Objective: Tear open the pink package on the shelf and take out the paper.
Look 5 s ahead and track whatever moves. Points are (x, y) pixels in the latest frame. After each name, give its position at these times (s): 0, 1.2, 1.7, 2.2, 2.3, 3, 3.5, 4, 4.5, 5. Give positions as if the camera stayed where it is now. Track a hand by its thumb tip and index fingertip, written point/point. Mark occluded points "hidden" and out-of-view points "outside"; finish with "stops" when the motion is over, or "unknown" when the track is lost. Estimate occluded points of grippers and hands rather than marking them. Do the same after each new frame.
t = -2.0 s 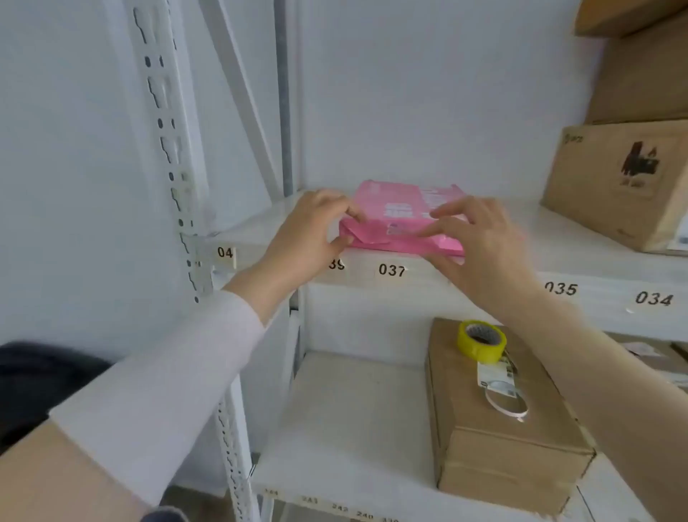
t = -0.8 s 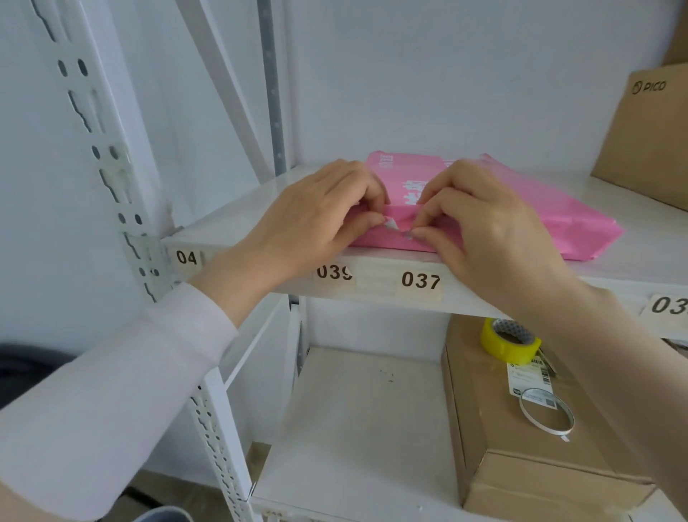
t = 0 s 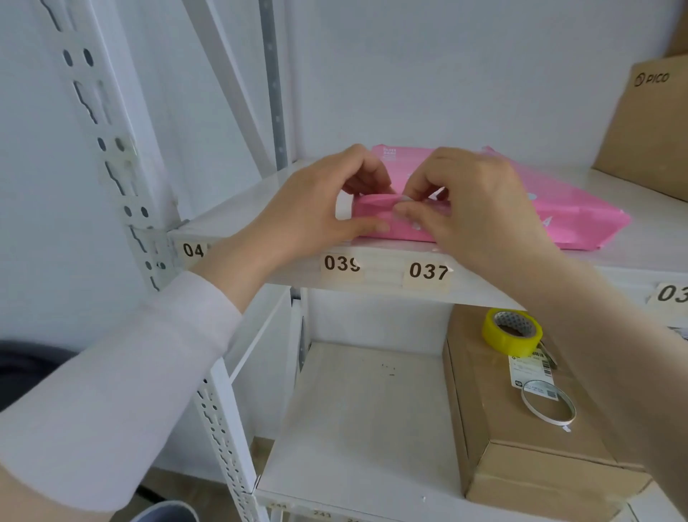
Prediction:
left hand: (394, 220)/(385, 186) (419, 197)/(410, 193) (438, 208)/(428, 197) (430, 200)/(420, 200) (435, 199)/(422, 200) (444, 198)/(423, 198) (455, 206)/(434, 205) (454, 201)/(431, 198) (467, 200)/(434, 198) (456, 189)/(432, 191)
right hand: (392, 203)/(406, 205) (425, 224)/(443, 209) (432, 220)/(440, 218) (455, 223)/(463, 213) (464, 216)/(471, 216) (447, 215)/(457, 211) (449, 211)/(453, 214) (471, 218)/(474, 214) (469, 198)/(480, 200) (469, 188)/(480, 187)

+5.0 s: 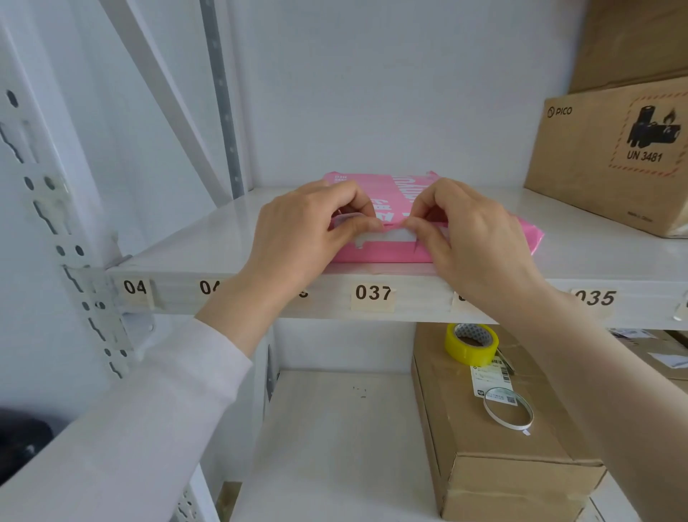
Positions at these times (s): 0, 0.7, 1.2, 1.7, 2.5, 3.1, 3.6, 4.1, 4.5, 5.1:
pink paper package: (406, 213) (400, 215) (395, 217) (398, 219) (398, 221) (401, 212) (412, 212) (437, 213) (426, 215) (428, 216)
left hand: (390, 214)/(370, 217) (322, 222)/(316, 223) (311, 224)/(316, 231) (319, 226)/(320, 232) (305, 241)/(298, 248) (366, 252)/(346, 252) (457, 237)/(448, 218) (469, 229)/(456, 222) (485, 207)/(461, 197) (505, 239)/(481, 236)
right hand: (403, 213)/(413, 211) (396, 222)/(388, 221) (341, 239)/(357, 236) (358, 240)/(367, 241) (360, 243)/(372, 243) (442, 228)/(448, 221) (474, 223)/(483, 230) (516, 234)/(511, 235) (513, 207)/(521, 203) (516, 221)/(528, 233)

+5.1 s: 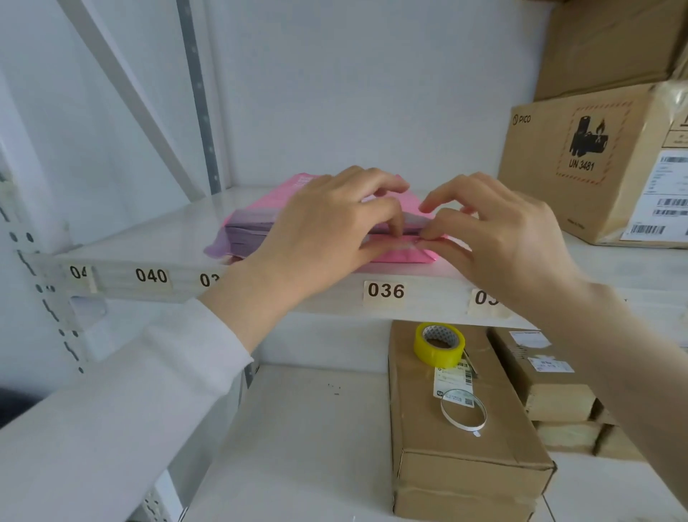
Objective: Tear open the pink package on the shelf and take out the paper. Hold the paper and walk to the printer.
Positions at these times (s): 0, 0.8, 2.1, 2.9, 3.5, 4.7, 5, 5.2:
stack of white paper sheets: hidden hidden (339, 230) (335, 229) (334, 227) (334, 273) (328, 272) (326, 310)
left hand: (405, 239)/(390, 235) (384, 240)/(378, 236) (303, 222)/(310, 220) (302, 219)/(300, 215) (309, 214)/(305, 217) (233, 253)/(248, 274) (250, 273)/(254, 279) (233, 316)/(246, 319)
right hand: (420, 222)/(434, 235) (448, 232)/(452, 238) (374, 220)/(376, 229) (377, 201)/(382, 226) (373, 196)/(380, 222) (416, 259)/(418, 272) (407, 275)/(404, 279) (427, 333)/(414, 333)

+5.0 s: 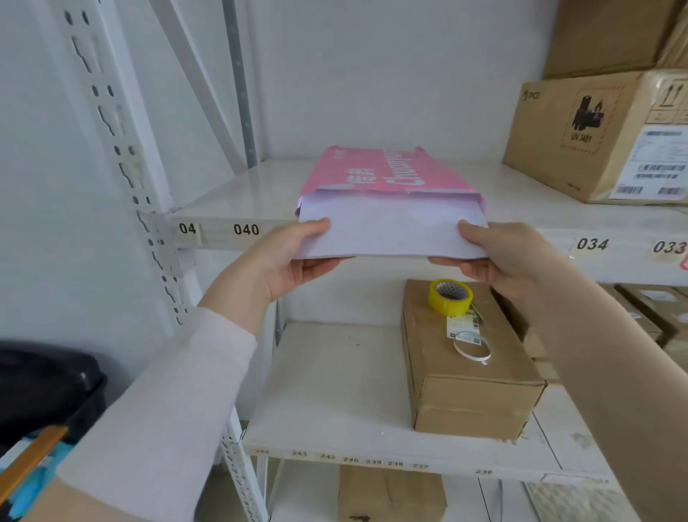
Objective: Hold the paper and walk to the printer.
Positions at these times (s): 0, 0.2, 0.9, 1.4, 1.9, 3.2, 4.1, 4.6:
stack of white paper sheets: (391, 223) (397, 247) (434, 429) outside outside hidden hidden hidden
left hand: (335, 224)/(337, 229) (330, 253)/(339, 255) (361, 453)/(359, 412) outside outside unknown
right hand: (452, 223)/(446, 228) (471, 259)/(460, 262) outside outside unknown

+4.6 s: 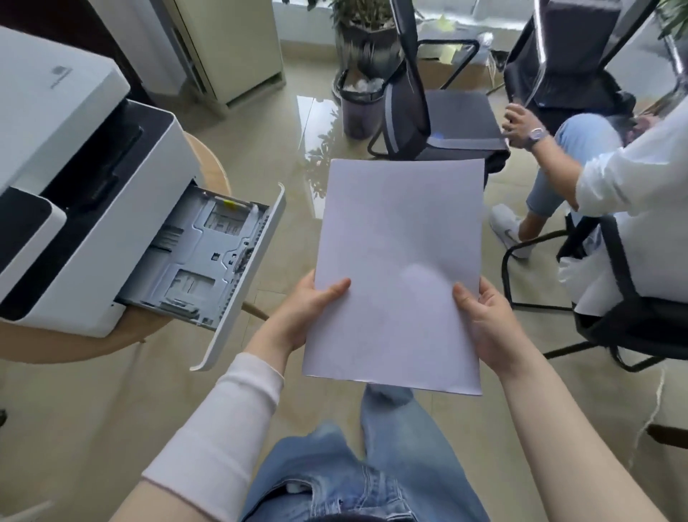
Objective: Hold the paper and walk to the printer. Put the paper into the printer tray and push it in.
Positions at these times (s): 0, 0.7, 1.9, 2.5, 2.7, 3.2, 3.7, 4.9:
stack of white paper sheets: (400, 271) (309, 172) (235, 245) (211, 250) (204, 248) (200, 247) (197, 244) (195, 242)
left hand: (349, 279)/(352, 270) (277, 195)/(275, 191) (218, 273)/(218, 275) (198, 279)/(205, 284) (193, 285)/(199, 287) (184, 294)/(185, 294) (187, 293)/(179, 302) (237, 263)/(221, 264)
right hand: (455, 286)/(444, 269) (349, 155)/(339, 152) (259, 214)/(249, 214) (226, 221)/(222, 222) (217, 218)/(211, 217) (209, 213)/(202, 212) (238, 207)/(228, 204) (243, 254)/(240, 248)

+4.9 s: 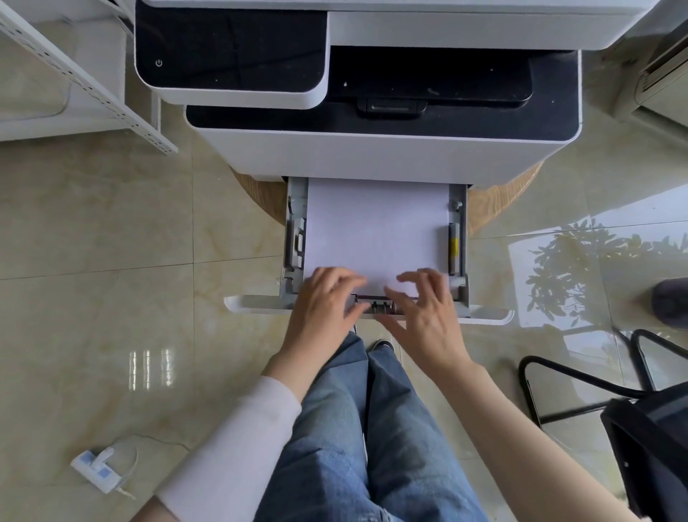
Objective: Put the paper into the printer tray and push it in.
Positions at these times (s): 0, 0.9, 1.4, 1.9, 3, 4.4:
gray printer paper tray: (375, 248) (375, 248) (375, 248) (375, 248) (377, 247) (367, 183)
left hand: (364, 302)/(358, 276) (350, 281)/(348, 264) (296, 242)/(291, 230) (300, 245)/(297, 232) (292, 304)/(274, 285) (285, 174)/(236, 147)
right hand: (377, 306)/(391, 287) (408, 281)/(410, 265) (462, 251)/(460, 242) (460, 252)/(456, 239) (439, 305)/(474, 284) (451, 184)/(500, 171)

